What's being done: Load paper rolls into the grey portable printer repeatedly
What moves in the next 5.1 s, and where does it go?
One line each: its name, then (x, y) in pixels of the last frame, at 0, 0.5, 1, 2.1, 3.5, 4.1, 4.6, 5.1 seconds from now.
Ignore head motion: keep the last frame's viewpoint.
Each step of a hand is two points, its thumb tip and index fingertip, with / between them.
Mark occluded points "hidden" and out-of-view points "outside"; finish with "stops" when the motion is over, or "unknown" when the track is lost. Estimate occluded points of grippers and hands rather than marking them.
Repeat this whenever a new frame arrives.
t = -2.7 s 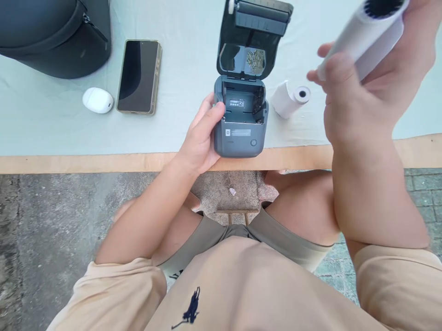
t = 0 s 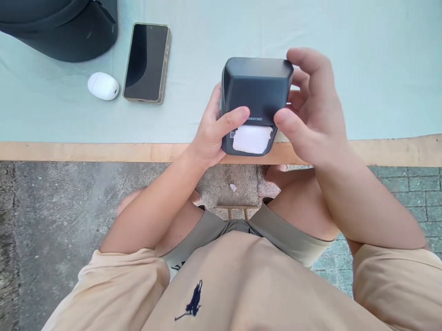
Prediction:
grey portable printer: (254, 106) (247, 102) (253, 107) (258, 100) (249, 92) (249, 90) (249, 90) (245, 92)
thin paper roll with wide black core: (252, 139) (248, 128) (253, 135) (263, 104) (345, 73) stops
white paper roll with small core: (306, 92) (306, 92) (306, 92) hidden (294, 105) (300, 100) (289, 106) (287, 109)
left hand: (248, 97)/(244, 83) (232, 84)/(247, 90) (225, 90)/(247, 90) (243, 90)/(252, 87) (219, 81)/(253, 83) (220, 66)/(256, 83) (233, 74)/(238, 77) (227, 72)/(243, 84)

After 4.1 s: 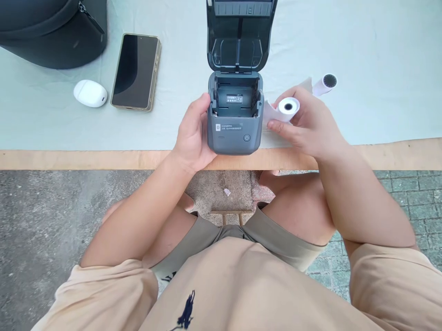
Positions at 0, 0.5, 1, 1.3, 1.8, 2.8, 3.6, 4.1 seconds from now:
grey portable printer: (235, 101) (236, 100) (231, 103) (228, 100) (233, 103) (237, 112) (233, 101) (240, 108)
white paper roll with small core: (284, 110) (276, 115) (274, 118) (286, 107) (277, 101) (250, 100) (236, 117) (242, 127)
left hand: (207, 79)/(242, 95) (219, 86)/(225, 89) (213, 85)/(229, 95) (203, 76)/(231, 90) (209, 86)/(241, 95) (224, 101)/(225, 93) (229, 118)/(218, 93) (238, 136)/(228, 96)
right hand: (262, 123)/(273, 114) (263, 130)/(260, 107) (262, 128)/(259, 100) (279, 113)/(274, 97) (277, 105)/(274, 67) (249, 108)/(245, 100) (237, 136)/(249, 84) (273, 77)/(269, 47)

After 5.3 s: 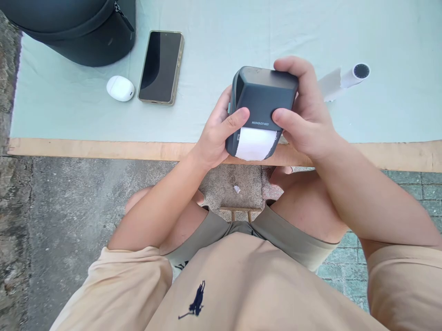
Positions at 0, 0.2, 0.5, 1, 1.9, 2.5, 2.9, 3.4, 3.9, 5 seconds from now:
grey portable printer: (260, 111) (260, 111) (260, 112) (260, 111) (264, 103) (264, 102) (266, 103) (256, 101) stops
white paper roll with small core: (256, 143) (256, 143) (257, 144) (257, 142) (260, 119) (266, 112) (278, 106) (357, 72) (323, 98) (302, 98)
left hand: (249, 103)/(255, 87) (250, 102)/(257, 85) (251, 102)/(256, 86) (231, 80)/(258, 88) (239, 87)/(260, 92) (250, 97)/(264, 93) (247, 96)/(259, 101) (237, 91)/(262, 92) stops
right hand: (267, 107)/(269, 68) (270, 117)/(268, 69) (268, 119)/(269, 70) (276, 100)/(268, 64) (292, 96)/(299, 61) (270, 116)/(263, 98) (270, 122)/(273, 100) (342, 78)/(358, 43) (290, 115)/(308, 85) (329, 104)/(341, 60)

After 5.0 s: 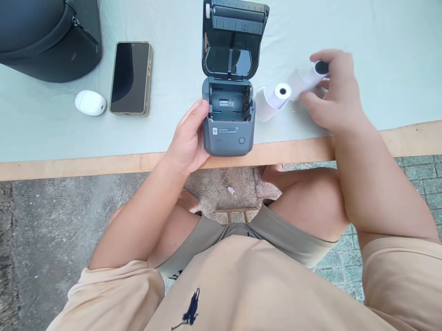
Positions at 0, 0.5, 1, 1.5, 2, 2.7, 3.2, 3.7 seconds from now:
grey portable printer: (229, 105) (230, 105) (231, 105) (227, 109) (224, 107) (229, 112) (228, 117) (226, 121)
thin paper roll with wide black core: (314, 74) (333, 63) (291, 75) (234, 92) (227, 111) (232, 123) (233, 141) (225, 153)
left hand: (208, 96)/(230, 99) (210, 96)/(230, 99) (210, 99)/(227, 101) (215, 100)/(223, 103) (212, 96)/(220, 103) (236, 132)/(220, 93) (229, 130)/(221, 92) (220, 111)/(228, 103)
right hand: (303, 101)/(307, 59) (332, 66)/(332, 55) unknown

